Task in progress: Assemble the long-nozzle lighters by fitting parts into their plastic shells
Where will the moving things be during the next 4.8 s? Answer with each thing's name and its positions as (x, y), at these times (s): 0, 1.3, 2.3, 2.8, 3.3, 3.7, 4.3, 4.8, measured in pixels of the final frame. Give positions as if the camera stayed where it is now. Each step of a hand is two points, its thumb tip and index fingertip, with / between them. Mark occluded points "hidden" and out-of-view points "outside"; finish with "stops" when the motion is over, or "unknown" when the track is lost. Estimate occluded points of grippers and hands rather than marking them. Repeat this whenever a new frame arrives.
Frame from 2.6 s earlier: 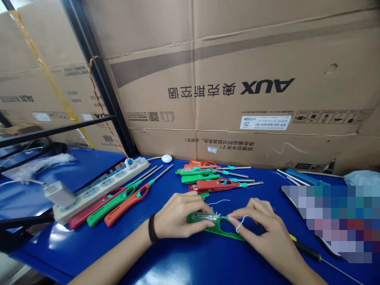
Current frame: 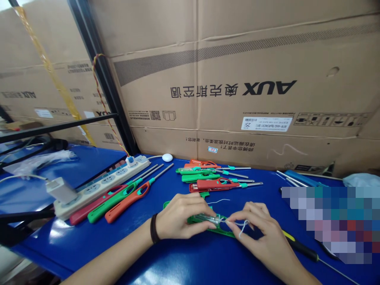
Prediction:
clear gas tank: (206, 219) (207, 219) (208, 216) (208, 219) (203, 208) (199, 217) (199, 209) (199, 216)
metal nozzle with tube and wire: (250, 224) (251, 226) (250, 227) (251, 226) (248, 219) (271, 220) (270, 215) (270, 217)
left hand: (215, 228)/(216, 220) (215, 227)/(217, 220) (216, 226)/(218, 218) (216, 225)/(219, 220) (212, 217)/(213, 212) (202, 226)/(205, 221) (206, 218)/(205, 214) (200, 224)/(205, 219)
right hand: (229, 223)/(227, 222) (230, 222)/(227, 223) (228, 222)/(224, 225) (229, 221)/(227, 221) (229, 220)/(225, 212) (228, 227)/(226, 226) (229, 219)/(226, 225) (228, 225)/(221, 227)

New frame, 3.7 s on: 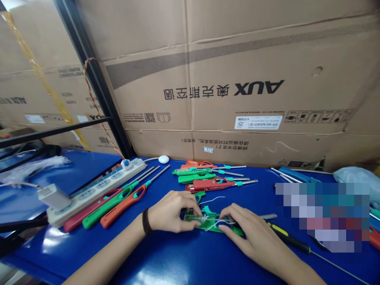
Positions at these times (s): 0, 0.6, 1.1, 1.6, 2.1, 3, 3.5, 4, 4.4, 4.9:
green lighter shell half: (213, 224) (213, 224) (213, 224) (206, 225) (210, 227) (212, 232) (218, 232) stops
clear gas tank: (195, 219) (195, 210) (194, 217) (194, 223) (196, 222) (220, 219) (228, 221) (228, 236) (228, 243) (228, 248)
metal nozzle with tube and wire: (264, 218) (263, 212) (263, 215) (262, 218) (263, 218) (259, 224) (258, 224) (252, 229) stops
left hand: (198, 227)/(201, 221) (201, 219)/(200, 215) (196, 226)/(201, 220) (201, 232)/(200, 224) (195, 227)/(199, 223) (197, 222)/(198, 223) (199, 204)/(200, 207) (222, 244)/(231, 242) (227, 250)/(237, 244) (226, 250)/(228, 239)
right hand: (223, 227)/(222, 226) (224, 219)/(221, 224) (224, 224)/(217, 227) (222, 227)/(217, 231) (222, 226)/(218, 229) (237, 213)/(233, 210) (236, 214)/(233, 211) (234, 224)/(231, 222) (236, 221)/(232, 219) (233, 223)/(230, 221)

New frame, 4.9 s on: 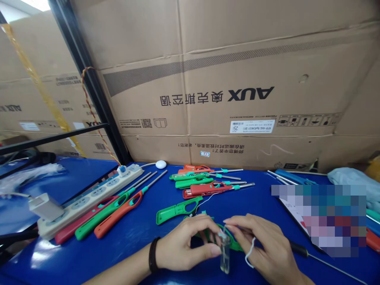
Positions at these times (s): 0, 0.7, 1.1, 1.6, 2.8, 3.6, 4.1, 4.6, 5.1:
green lighter shell half: (214, 236) (214, 236) (209, 234) (207, 235) (204, 232) (200, 227) (202, 230) stops
clear gas tank: (225, 253) (204, 223) (193, 229) (193, 231) (190, 230) (186, 228) stops
metal nozzle with tube and wire: (249, 231) (248, 226) (265, 227) (265, 227) (244, 233) (244, 232) (272, 234) stops
left hand: (223, 255)/(226, 244) (209, 224)/(216, 223) (197, 238)/(200, 231) (196, 238)/(201, 231) (204, 246)/(203, 226) (199, 220)/(199, 215) (200, 211)/(199, 211) (204, 215)/(202, 217) (206, 219)/(203, 219)
right hand: (230, 227)/(227, 225) (231, 222)/(225, 219) (219, 234)/(216, 239) (221, 238)/(217, 243) (232, 239)/(227, 234) (228, 228)/(229, 233) (228, 229)/(226, 235) (225, 229)/(226, 235) (226, 235)/(226, 240)

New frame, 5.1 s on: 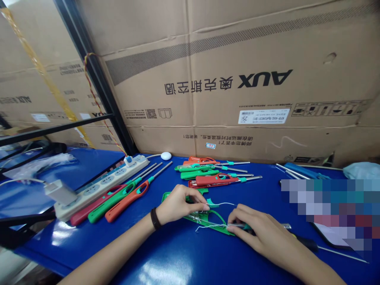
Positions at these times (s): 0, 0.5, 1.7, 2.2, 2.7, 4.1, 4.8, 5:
metal nozzle with tube and wire: (281, 226) (282, 226) (281, 224) (281, 225) (282, 227) (283, 228) (288, 235) (288, 234)
black piezo igniter with white wire: (202, 206) (200, 207) (192, 205) (187, 197) (182, 195) (202, 209) (193, 213) (193, 210)
left hand: (212, 209)/(209, 209) (214, 213)/(211, 213) (205, 217)/(201, 220) (202, 200)/(194, 205) (203, 201)/(191, 207) (215, 217)/(207, 216) (198, 231)/(203, 222) (201, 227)/(203, 220)

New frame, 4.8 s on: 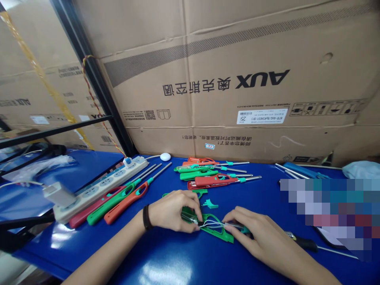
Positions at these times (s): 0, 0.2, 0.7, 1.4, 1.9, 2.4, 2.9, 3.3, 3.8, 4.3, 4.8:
clear gas tank: (191, 221) (190, 217) hidden hidden (188, 222) (190, 218) (194, 220) (194, 220) (197, 223) stops
metal nozzle with tube and wire: (287, 235) (287, 234) (288, 236) (287, 237) (289, 237) (288, 237) (293, 237) (255, 228) (280, 227) (276, 226) (281, 226)
black piezo igniter with white wire: (192, 215) (191, 212) (194, 210) (200, 215) (203, 215) (202, 214) (205, 215) (206, 215) (210, 219) (211, 221) (212, 221)
left hand: (197, 232)/(202, 223) (200, 228)/(202, 221) (200, 220)/(203, 216) (196, 221)/(201, 219) (197, 238)/(201, 216) (197, 230)/(203, 214) (202, 230)/(213, 214) (201, 230)/(211, 214) (208, 237)/(213, 220) (211, 240)/(214, 224) (209, 240)/(212, 220)
right hand: (227, 225)/(225, 229) (228, 226)/(225, 229) (227, 225)/(221, 225) (228, 225)/(222, 226) (228, 226)/(221, 227) (229, 223)/(223, 226) (232, 220)/(228, 225) (234, 221)/(229, 222) (226, 227)/(222, 230) (225, 225)/(223, 230) (227, 218)/(225, 222)

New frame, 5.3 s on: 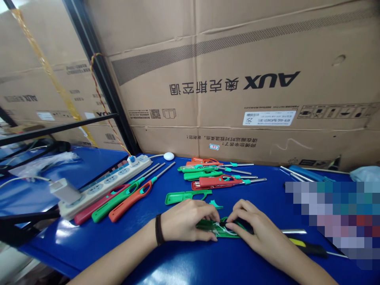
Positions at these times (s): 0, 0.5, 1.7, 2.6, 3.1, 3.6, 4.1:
metal nozzle with tube and wire: (289, 231) (288, 231) (291, 230) (278, 229) stops
left hand: (217, 244)/(218, 224) (218, 242)/(223, 219) (215, 237)/(216, 233) (216, 243)/(220, 225) (216, 242)/(216, 227) (216, 238)/(220, 227) (217, 229)/(220, 228)
right hand: (229, 224)/(228, 227) (228, 221)/(227, 228) (234, 219)/(223, 215) (226, 224)/(226, 231) (224, 224)/(224, 230) (226, 224)/(222, 233) (227, 227)/(225, 234)

